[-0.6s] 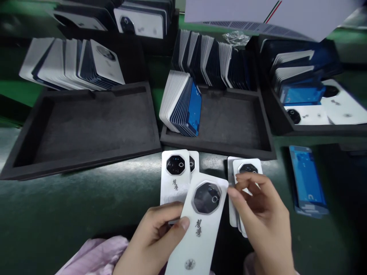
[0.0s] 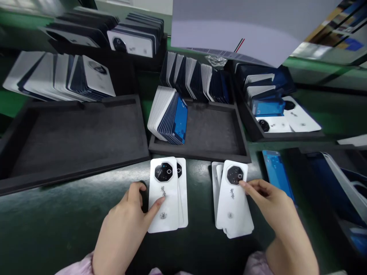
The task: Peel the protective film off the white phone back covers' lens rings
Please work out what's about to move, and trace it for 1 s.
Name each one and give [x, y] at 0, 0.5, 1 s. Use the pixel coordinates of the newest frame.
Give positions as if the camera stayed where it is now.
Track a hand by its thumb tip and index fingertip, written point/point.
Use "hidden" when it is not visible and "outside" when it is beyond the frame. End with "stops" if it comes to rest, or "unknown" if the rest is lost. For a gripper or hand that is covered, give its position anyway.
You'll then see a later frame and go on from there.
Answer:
white phone back cover: [164, 194] [164, 194] [172, 200]
left hand: [158, 194]/[145, 196] [155, 198]/[152, 205] [161, 210]/[166, 210]
right hand: [241, 183]/[249, 193] [168, 214]/[178, 177] [173, 197]/[182, 169]

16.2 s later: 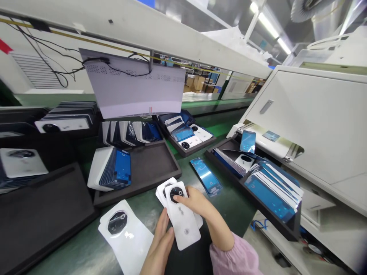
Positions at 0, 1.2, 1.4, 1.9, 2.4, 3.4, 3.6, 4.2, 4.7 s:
stack of white phone back covers: [177, 205] [174, 209] [174, 209] [175, 211] [181, 201] [169, 209] [156, 214] [148, 220] [127, 217]
small batch of white phone back covers: hidden hidden hidden hidden hidden hidden hidden [156, 216] [165, 195]
left hand: [176, 219]/[174, 201] [167, 225]/[166, 207] [167, 226]/[166, 207] [165, 228]/[164, 208] [194, 246]/[166, 201] [186, 240]/[180, 201] [175, 247]/[170, 203] [158, 224]/[162, 204] [134, 221]/[134, 207]

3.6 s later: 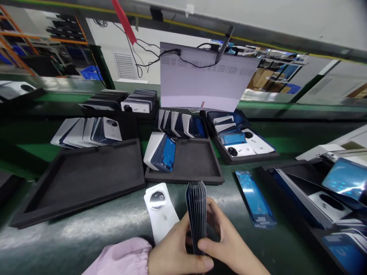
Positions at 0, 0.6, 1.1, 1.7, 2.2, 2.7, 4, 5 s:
stack of white phone back covers: [197, 217] [190, 219] [171, 205] [99, 176] [111, 172] [115, 165] [155, 157] [130, 150]
small batch of white phone back covers: hidden [199, 220] [209, 202] [176, 159] [179, 161] [170, 162] [177, 156] hidden
fanned stack of white and blue covers: [160, 152] [160, 152] [160, 152] [160, 152] [160, 152] [160, 152] [168, 152] [161, 153]
left hand: [214, 267]/[211, 212] [202, 232]/[204, 209] [177, 213]/[178, 198] [114, 169]/[122, 162] [125, 166]/[129, 161] [130, 162]/[132, 159] [161, 162]/[161, 153] [137, 146]/[143, 150]
right hand: [200, 241]/[195, 200] [198, 215]/[191, 199] [205, 192]/[193, 188] [173, 159]/[168, 154] [178, 156]/[170, 153] [169, 157]/[162, 153] [178, 155]/[174, 145] [162, 158]/[164, 146]

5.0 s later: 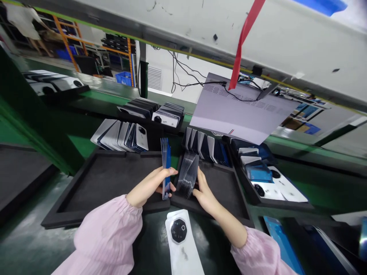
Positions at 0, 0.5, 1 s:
stack of white phone back covers: [166, 168] [164, 167] [206, 186]
left hand: [175, 167]/[177, 171] [172, 165]/[175, 169] [218, 191]/[218, 191]
right hand: [187, 180]/[190, 167] [190, 182]/[192, 168] [199, 179]/[196, 174]

